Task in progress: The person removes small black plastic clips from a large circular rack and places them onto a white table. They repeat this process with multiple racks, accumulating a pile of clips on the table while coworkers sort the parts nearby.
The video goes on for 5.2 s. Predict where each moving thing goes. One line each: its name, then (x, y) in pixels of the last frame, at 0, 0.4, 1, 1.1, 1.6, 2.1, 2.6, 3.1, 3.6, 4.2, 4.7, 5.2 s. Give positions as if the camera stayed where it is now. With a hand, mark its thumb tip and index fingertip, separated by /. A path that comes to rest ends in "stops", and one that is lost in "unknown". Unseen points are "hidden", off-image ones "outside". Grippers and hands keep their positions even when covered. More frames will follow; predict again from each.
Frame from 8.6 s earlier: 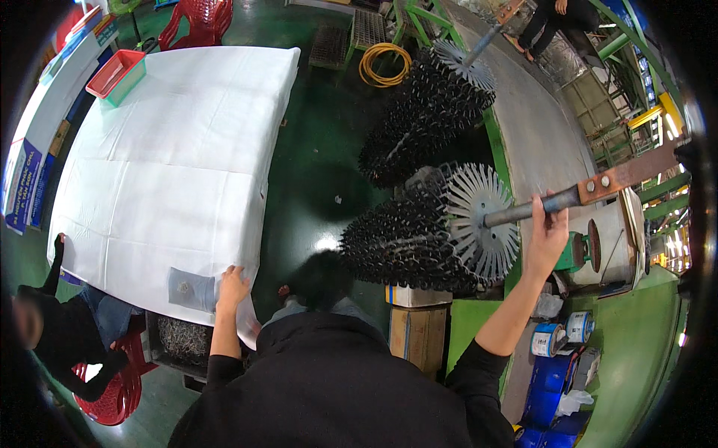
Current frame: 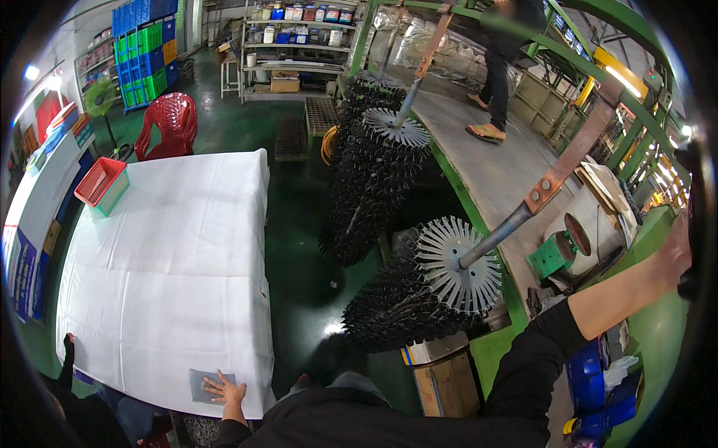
circular metal rack of black clips: (424, 289) (424, 289) (424, 289) (424, 289) (421, 286) (425, 287) (449, 296) (413, 326) (332, 278) (243, 149) (131, 218) (84, 240)
small flat grey plastic bag: (211, 386) (211, 386) (211, 386) (211, 386) (211, 386) (211, 386) (211, 386) (212, 389) (178, 346) (178, 346) hidden hidden
left hand: (246, 388)/(213, 370) (233, 386)/(201, 368) (250, 402)/(231, 390) (252, 404)/(234, 392) (263, 416)/(245, 401) (250, 413)/(242, 407) (241, 415)/(233, 413) (221, 400)/(218, 416) (221, 351)/(218, 353) (189, 264)/(216, 255) (167, 376)/(177, 357) (199, 389)/(202, 378)

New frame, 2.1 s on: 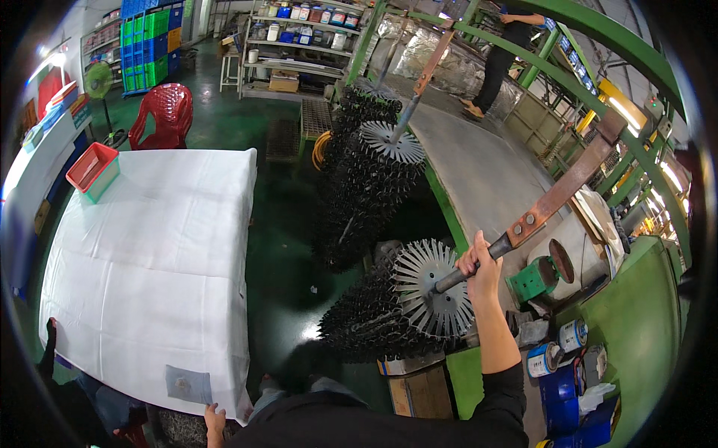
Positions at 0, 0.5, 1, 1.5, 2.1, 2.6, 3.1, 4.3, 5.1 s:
circular metal rack of black clips: (402, 305) (425, 316) (389, 340) (310, 291) (230, 153) (117, 212) (71, 229) (48, 291) (54, 299)
small flat grey plastic bag: (188, 384) (188, 384) (188, 386) (157, 342) (157, 342) hidden hidden hidden hidden
left hand: (225, 412)/(216, 406) (215, 414)/(208, 411) (197, 397)/(193, 412) (198, 349)/(196, 351) (172, 261)/(199, 254) (145, 370)/(155, 352) (175, 385)/(179, 374) unknown
right hand: (481, 230)/(478, 259) (526, 228)/(524, 246) (442, 254)/(448, 273) (407, 99)/(419, 128) (240, 26)/(249, 50) unknown

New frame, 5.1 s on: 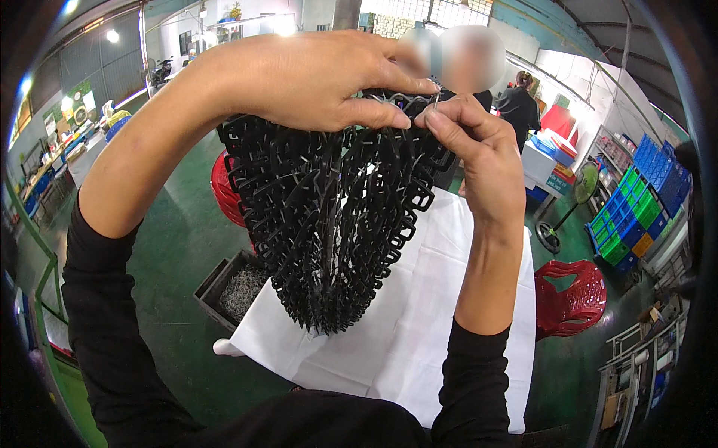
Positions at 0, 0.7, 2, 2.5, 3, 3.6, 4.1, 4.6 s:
circular metal rack of black clips: (331, 207) (342, 217) (336, 207) (332, 212) (331, 215) (328, 212) (326, 213) (324, 220)
string of black clips: (417, 196) (429, 207) (416, 289) (418, 299) (418, 299) hidden hidden hidden
string of black clips: hidden hidden hidden hidden (421, 215) (440, 259) hidden hidden
left hand: (390, 123)/(429, 88) (401, 134)/(433, 102) (390, 132)/(432, 80) (405, 110)/(430, 76) (409, 115)/(437, 80) (385, 105)/(421, 70) (387, 99)/(412, 64) (388, 105)/(411, 79)
right hand: (425, 118)/(418, 119) (442, 134)/(431, 137) (484, 138)/(485, 135) (419, 118)/(428, 110) (429, 122)/(422, 115) (471, 183)/(472, 183) (444, 124)/(448, 118) (433, 94)/(421, 108)

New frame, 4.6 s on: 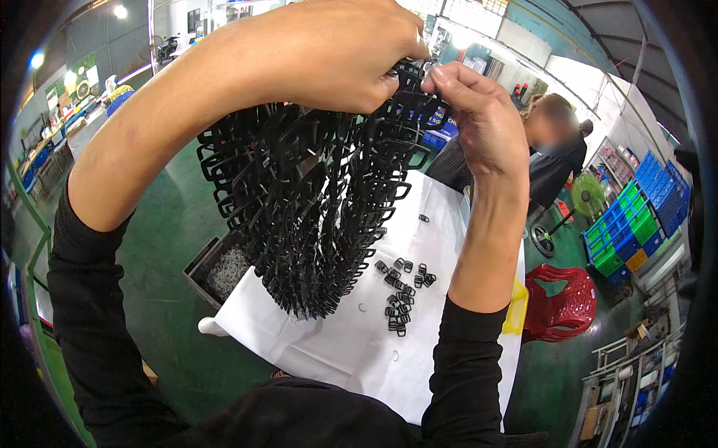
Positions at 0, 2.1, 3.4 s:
circular metal rack of black clips: (309, 196) (312, 217) (320, 192)
left hand: (384, 80)/(411, 58) (370, 74)/(396, 35) (393, 69)/(423, 49)
right hand: (433, 76)/(420, 90) (480, 168)/(472, 168) (496, 120)/(484, 131)

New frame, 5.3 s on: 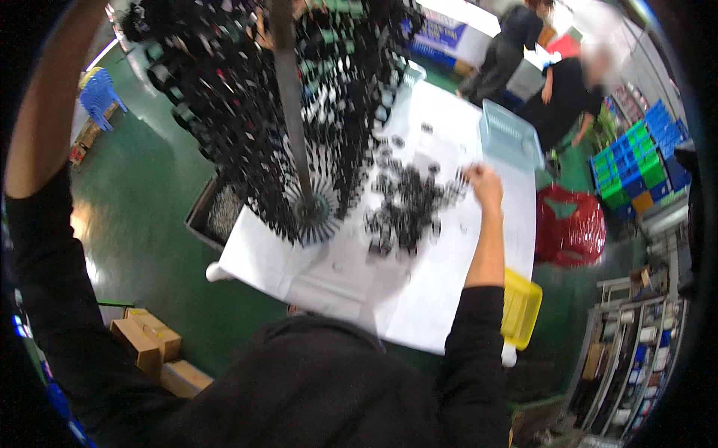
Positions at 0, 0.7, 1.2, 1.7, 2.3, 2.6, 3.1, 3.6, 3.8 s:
circular metal rack of black clips: hidden (293, 78) (290, 102) (286, 109) (280, 83) (284, 83) (282, 91) (273, 90) (271, 88)
string of black clips: hidden (404, 79) (405, 98) (449, 194) hidden hidden hidden hidden hidden
string of black clips: hidden hidden hidden hidden (411, 66) (413, 66) (444, 119) (425, 227) hidden
right hand: (462, 166)/(469, 168) outside outside (466, 166)/(471, 169) outside outside (520, 44)/(515, 52) (469, 112)/(480, 105) (448, 2)/outside

